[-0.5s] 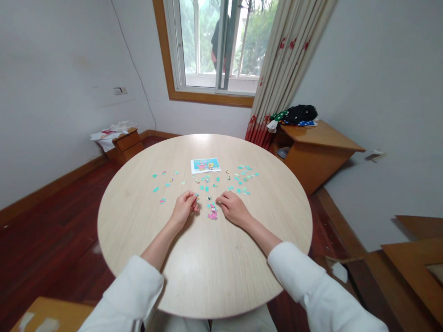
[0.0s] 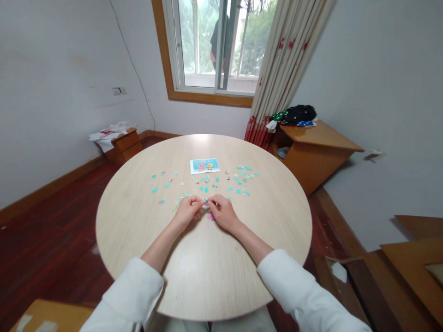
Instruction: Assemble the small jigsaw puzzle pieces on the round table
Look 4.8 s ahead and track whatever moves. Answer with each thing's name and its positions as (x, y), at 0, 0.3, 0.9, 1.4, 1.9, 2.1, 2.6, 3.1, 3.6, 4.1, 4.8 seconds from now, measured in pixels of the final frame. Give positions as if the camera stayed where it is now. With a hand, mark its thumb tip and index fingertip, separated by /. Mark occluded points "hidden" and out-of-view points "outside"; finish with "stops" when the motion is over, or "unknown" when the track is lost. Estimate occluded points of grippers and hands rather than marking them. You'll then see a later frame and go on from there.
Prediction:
teal patterned puzzle piece: (206, 201) (205, 203) (221, 204) (218, 208) stops
left hand: (207, 200)/(201, 206) (207, 202)/(201, 207) (205, 202)/(201, 203) (201, 208)/(204, 207) (202, 219)/(217, 219) (202, 219)/(217, 219) (202, 220)/(217, 220) (173, 190)/(173, 189) (144, 189)/(143, 188) (147, 193)/(148, 188) (150, 190)/(150, 188)
right hand: (211, 201)/(207, 205) (206, 202)/(204, 203) (220, 205)/(220, 205) (218, 210)/(219, 211) (217, 209)/(218, 210) (217, 209)/(218, 210) (219, 209)/(219, 211) (235, 187)/(239, 191) (239, 185)/(243, 189) stops

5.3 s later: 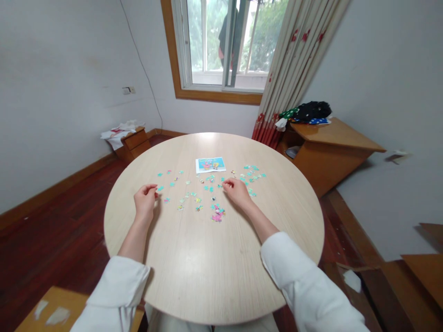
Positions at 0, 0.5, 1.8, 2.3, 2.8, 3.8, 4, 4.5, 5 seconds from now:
teal and white puzzle piece: (212, 179) (212, 180) (215, 186) (216, 207) (225, 208) (231, 200) (231, 199) (235, 196) (241, 196)
left hand: (156, 189)/(156, 187) (153, 189)/(154, 187) (155, 189)/(156, 187) (157, 190)/(159, 188) (159, 190)/(161, 188) (159, 190)/(161, 188) (159, 191)/(161, 188) (188, 201)/(194, 199) (198, 223)/(202, 213)
right hand: (224, 184)/(223, 186) (211, 182)/(214, 181) (215, 188)/(215, 187) (216, 210)/(216, 208) (226, 207)/(227, 205) (231, 199)/(230, 197) (230, 199)/(230, 197) (234, 196)/(233, 193) (243, 196)/(237, 194)

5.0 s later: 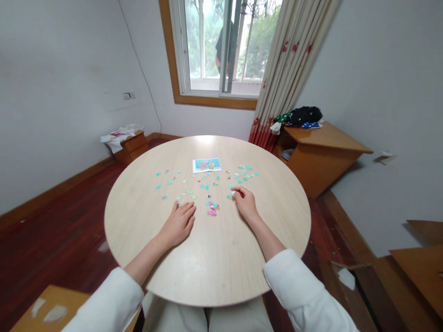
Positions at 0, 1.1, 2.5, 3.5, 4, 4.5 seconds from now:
left hand: (193, 218)/(198, 209) (187, 208)/(185, 196) (173, 205)/(166, 194) (197, 205)/(194, 193) (194, 202)/(190, 192) (191, 185)/(185, 178)
right hand: (236, 193)/(231, 191) (238, 194)/(236, 195) (245, 194)/(243, 187) (232, 196)/(228, 189) (241, 193)/(239, 188) (245, 176)/(244, 172)

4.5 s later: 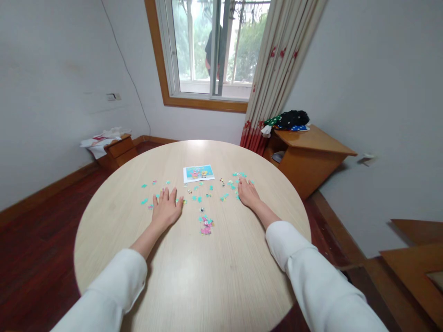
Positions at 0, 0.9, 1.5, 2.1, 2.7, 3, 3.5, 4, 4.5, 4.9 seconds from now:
pink assembled puzzle section: (206, 227) (206, 227) (209, 223) (209, 211) stops
teal, white and dark puzzle piece: hidden (239, 177) (219, 199) (202, 185) (215, 190) (214, 195) (213, 198) (214, 200) (215, 204) (213, 209)
left hand: (181, 198)/(175, 189) (180, 191)/(178, 185) (218, 244)/(211, 223) (217, 232)/(211, 213) (188, 201)/(192, 203) (183, 201)/(176, 211) (189, 203)/(187, 208) (183, 193)/(183, 196) (175, 194)/(170, 203) (175, 196)/(171, 204)
right hand: (240, 184)/(238, 180) (241, 180)/(238, 180) (218, 199)/(216, 200) (200, 185)/(201, 186) (214, 189)/(214, 187) (212, 194)/(214, 193) (212, 197)/(213, 195) (213, 200)/(215, 199) (216, 205)/(214, 202) (214, 211)/(214, 208)

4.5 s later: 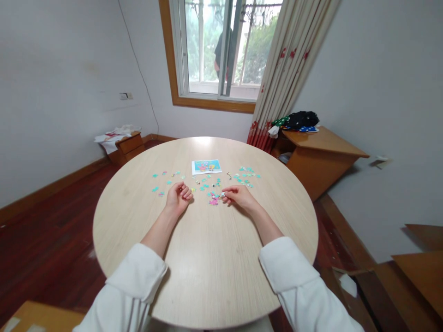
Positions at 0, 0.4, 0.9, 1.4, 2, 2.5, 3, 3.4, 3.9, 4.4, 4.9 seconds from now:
left hand: (185, 182)/(180, 190) (186, 183)/(181, 190) (188, 184)/(185, 190) (208, 207)/(219, 204) (211, 210)/(222, 203) (203, 194)/(204, 191) (164, 182)/(158, 187) (132, 184)/(146, 174) (117, 184)/(140, 176) (126, 184)/(148, 175) (140, 175)/(150, 170)
right hand: (223, 195)/(222, 192) (221, 200)/(222, 197) (221, 201)/(221, 199) (220, 202)/(222, 201) (222, 202)/(224, 203) (229, 186)/(236, 190) (250, 177)/(255, 188) (273, 179)/(261, 174) (279, 177)/(259, 171) (264, 175)/(246, 168) (270, 174)/(256, 167)

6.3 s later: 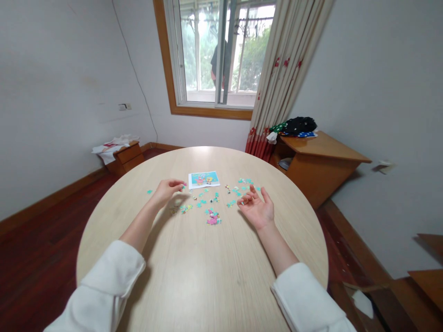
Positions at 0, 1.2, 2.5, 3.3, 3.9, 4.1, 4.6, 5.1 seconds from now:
pink and teal puzzle piece: (186, 185) (210, 211) (211, 213) (209, 214) hidden hidden hidden hidden
left hand: (184, 186)/(183, 185) (205, 212)/(211, 213) (208, 214)/(212, 215) (194, 199)/(193, 209) (204, 229)/(214, 226) (202, 225)/(211, 221) (165, 210)/(178, 212) (197, 243)/(209, 244)
right hand: (260, 188)/(253, 186) (254, 190)/(250, 190) (254, 191)/(251, 192) (239, 196)/(238, 201) (224, 217)/(216, 217) (225, 215)/(217, 216) (222, 229)/(211, 232) (220, 237)/(210, 237)

